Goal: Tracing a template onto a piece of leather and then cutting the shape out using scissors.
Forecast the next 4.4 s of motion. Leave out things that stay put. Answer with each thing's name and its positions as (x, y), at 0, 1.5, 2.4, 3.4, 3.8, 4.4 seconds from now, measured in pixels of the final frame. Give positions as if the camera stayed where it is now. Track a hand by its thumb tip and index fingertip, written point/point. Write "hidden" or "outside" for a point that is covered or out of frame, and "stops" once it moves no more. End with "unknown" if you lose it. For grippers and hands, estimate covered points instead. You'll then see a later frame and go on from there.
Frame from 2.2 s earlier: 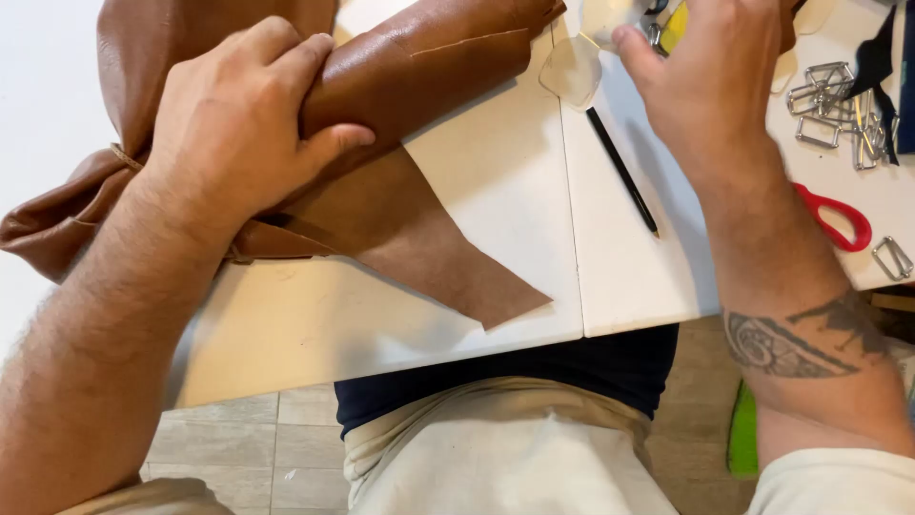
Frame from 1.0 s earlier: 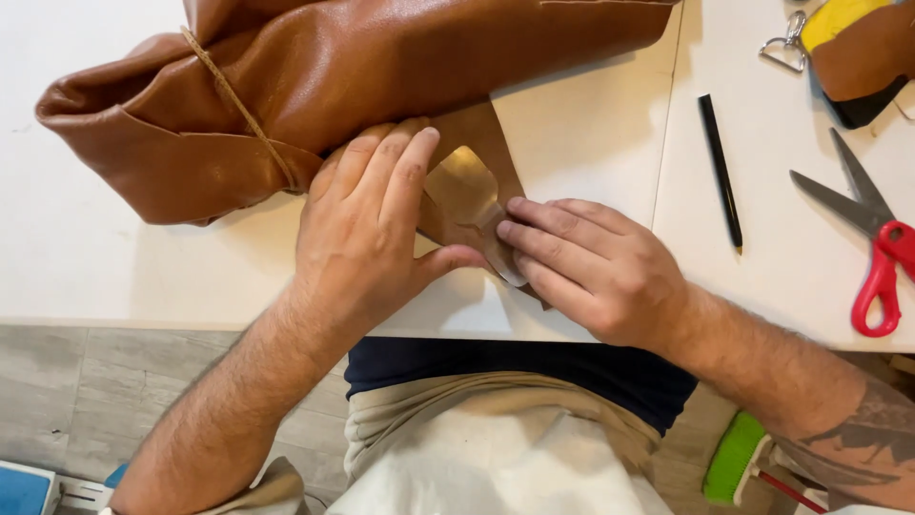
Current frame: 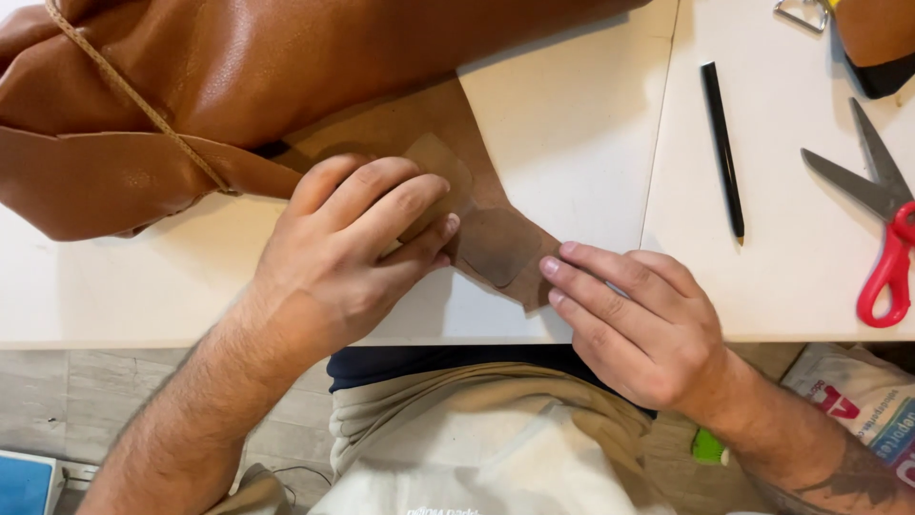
clear plastic template: (469, 215) (445, 190) (452, 185) stops
black pen: (723, 152) (723, 152) (681, 294) (666, 277) (650, 289) (620, 269)
left hand: (447, 229)/(447, 228) (491, 281)/(482, 233) (515, 264)/(505, 224) (521, 261)/(508, 223) stops
right hand: (568, 301)/(553, 294) (609, 280)/(617, 277) (599, 269)/(603, 251) (586, 246)/(593, 232) (579, 256)/(586, 246) (557, 238)/(559, 224)

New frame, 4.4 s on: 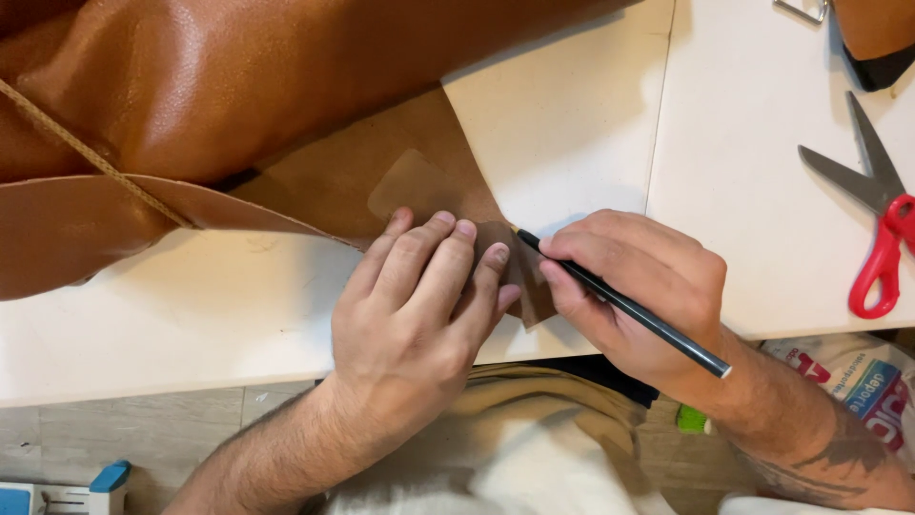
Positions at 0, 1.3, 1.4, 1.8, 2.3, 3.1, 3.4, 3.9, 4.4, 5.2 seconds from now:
black pen: (622, 302) (646, 219) (627, 220) (620, 222) (663, 168) (575, 136) (571, 141) (578, 144) stops
left hand: (510, 282)/(494, 244) (508, 285)/(491, 247) (503, 290)/(490, 249) (499, 284)/(486, 244) (497, 278)/(483, 239) (473, 271)/(458, 241) stops
right hand: (551, 262)/(553, 249) (541, 225)/(540, 205) (523, 230)/(530, 210) (523, 223)/(529, 213) (540, 205)/(541, 187) (499, 187)/(489, 184) (498, 190)/(485, 184) (496, 190)/(487, 184) (497, 194)/(491, 188) (499, 196)/(493, 193)

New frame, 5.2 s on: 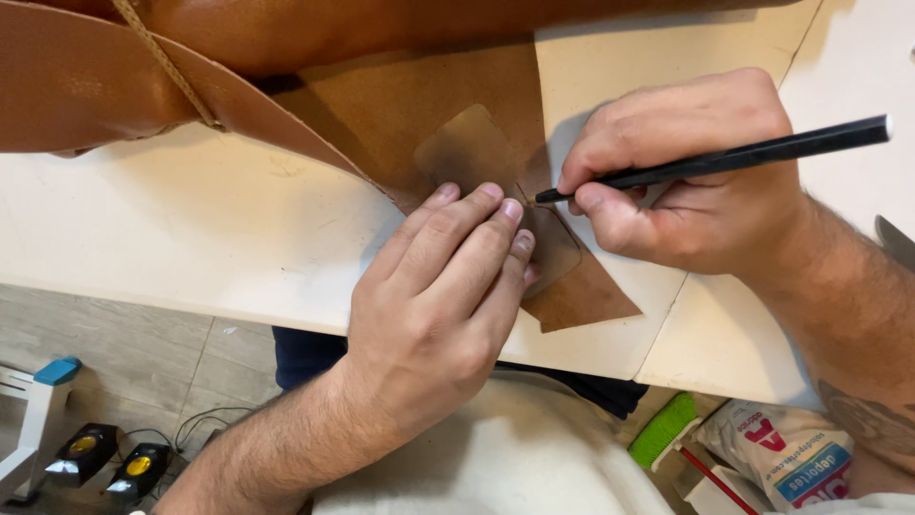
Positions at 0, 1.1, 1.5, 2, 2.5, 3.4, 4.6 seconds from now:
black pen: (711, 163) (703, 157) (704, 160) (701, 147) (649, 67) (637, 86) (645, 50)
left hand: (531, 263)/(525, 229) (528, 260)/(523, 232) (528, 260)/(523, 232) (523, 248)/(522, 241) (524, 273)/(516, 265) (522, 269)/(514, 261) (516, 265)/(509, 259)
right hand: (587, 195)/(583, 190) (581, 185)/(581, 177) (580, 189)/(577, 181) (570, 184)/(577, 174) (546, 141)/(560, 136) (516, 132)/(540, 123) (496, 81)/(520, 90)

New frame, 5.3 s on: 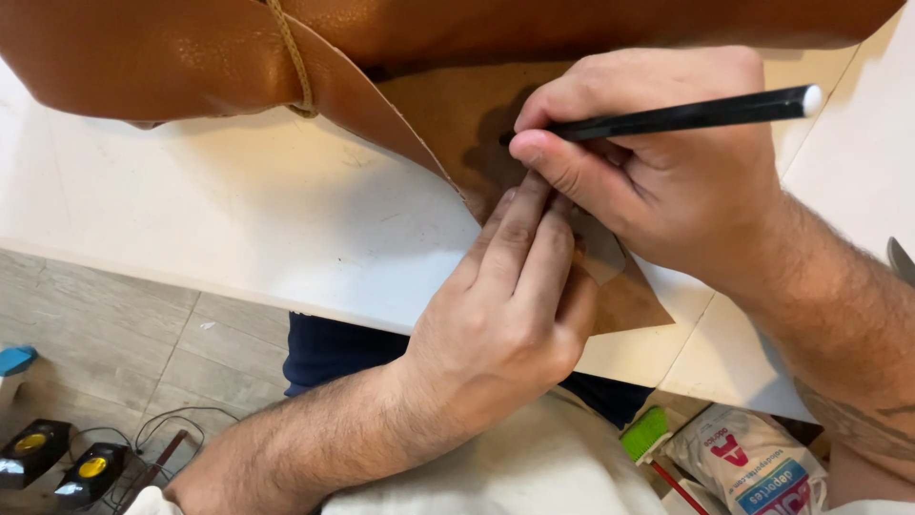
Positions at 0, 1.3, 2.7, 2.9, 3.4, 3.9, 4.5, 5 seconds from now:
black pen: (665, 120) (718, 144) (835, 274) (866, 227) (794, 273) (721, 278) (694, 282) (649, 281)
left hand: (567, 270)/(561, 255) (572, 267)/(575, 235) (608, 262)/(612, 233) (605, 237)/(586, 237) (596, 188)/(592, 204) (587, 180)/(577, 190) (604, 155)/(588, 143) (600, 147)/(586, 143)
right hand: (512, 145)/(533, 128) (540, 169)/(556, 155) (715, 257)/(704, 248) (731, 233)/(719, 233) (702, 239)/(693, 229) (633, 247)/(655, 241) (619, 245)/(633, 233) (586, 227)/(603, 211)

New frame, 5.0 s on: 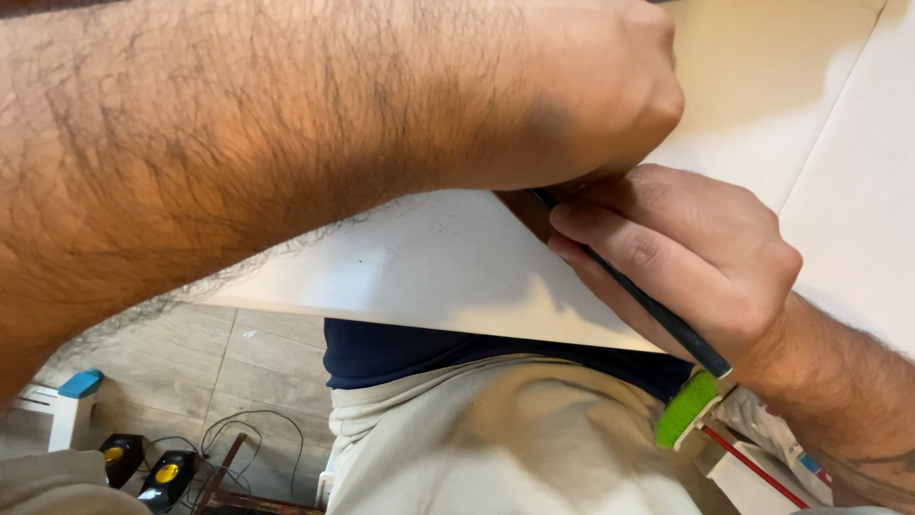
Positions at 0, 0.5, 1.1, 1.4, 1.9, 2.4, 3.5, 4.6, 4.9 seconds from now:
black pen: (629, 283) (743, 231) (734, 239) (741, 231) (805, 182) (772, 143) (739, 164) (787, 119) (781, 152)
left hand: (571, 125)/(555, 122) (575, 186)/(546, 130) (624, 267)/(534, 137) (611, 233)/(528, 113) (538, 157)/(532, 144) (558, 156)/(521, 160) (557, 163)/(529, 149) (519, 317)/(561, 225) (529, 347)/(559, 239)
right hand: (555, 226)/(570, 208) (643, 227)/(665, 204) (614, 226)/(634, 207) (617, 221)/(642, 201) (747, 224)/(759, 199) (661, 170)/(663, 152) (613, 186)/(623, 172) (728, 154)/(717, 139) (704, 167)/(689, 154)

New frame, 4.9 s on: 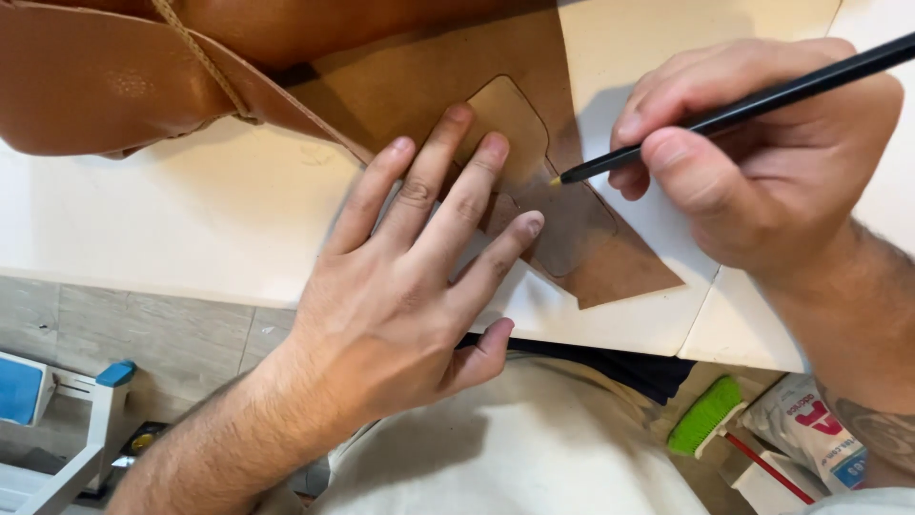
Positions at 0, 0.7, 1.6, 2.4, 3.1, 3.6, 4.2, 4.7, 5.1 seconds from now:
black pen: (735, 114) (687, 149) (690, 182) (676, 155) (674, 157) (677, 160) (678, 156) (680, 182) (691, 189)
left hand: (503, 316)/(529, 211) (495, 308)/(527, 213) (502, 303)/(527, 208) (501, 303)/(530, 203) (502, 297)/(530, 204) (503, 294)/(530, 205) (505, 290)/(533, 201) (498, 299)/(530, 200) (491, 298)/(533, 208)
right hand: (663, 134)/(649, 123) (570, 173)/(581, 162) (609, 195)/(614, 155) (570, 168)/(581, 160) (576, 168)/(586, 160) (586, 173)/(591, 169) (612, 163)/(608, 162) (652, 196)/(645, 165) (582, 192)/(596, 184)

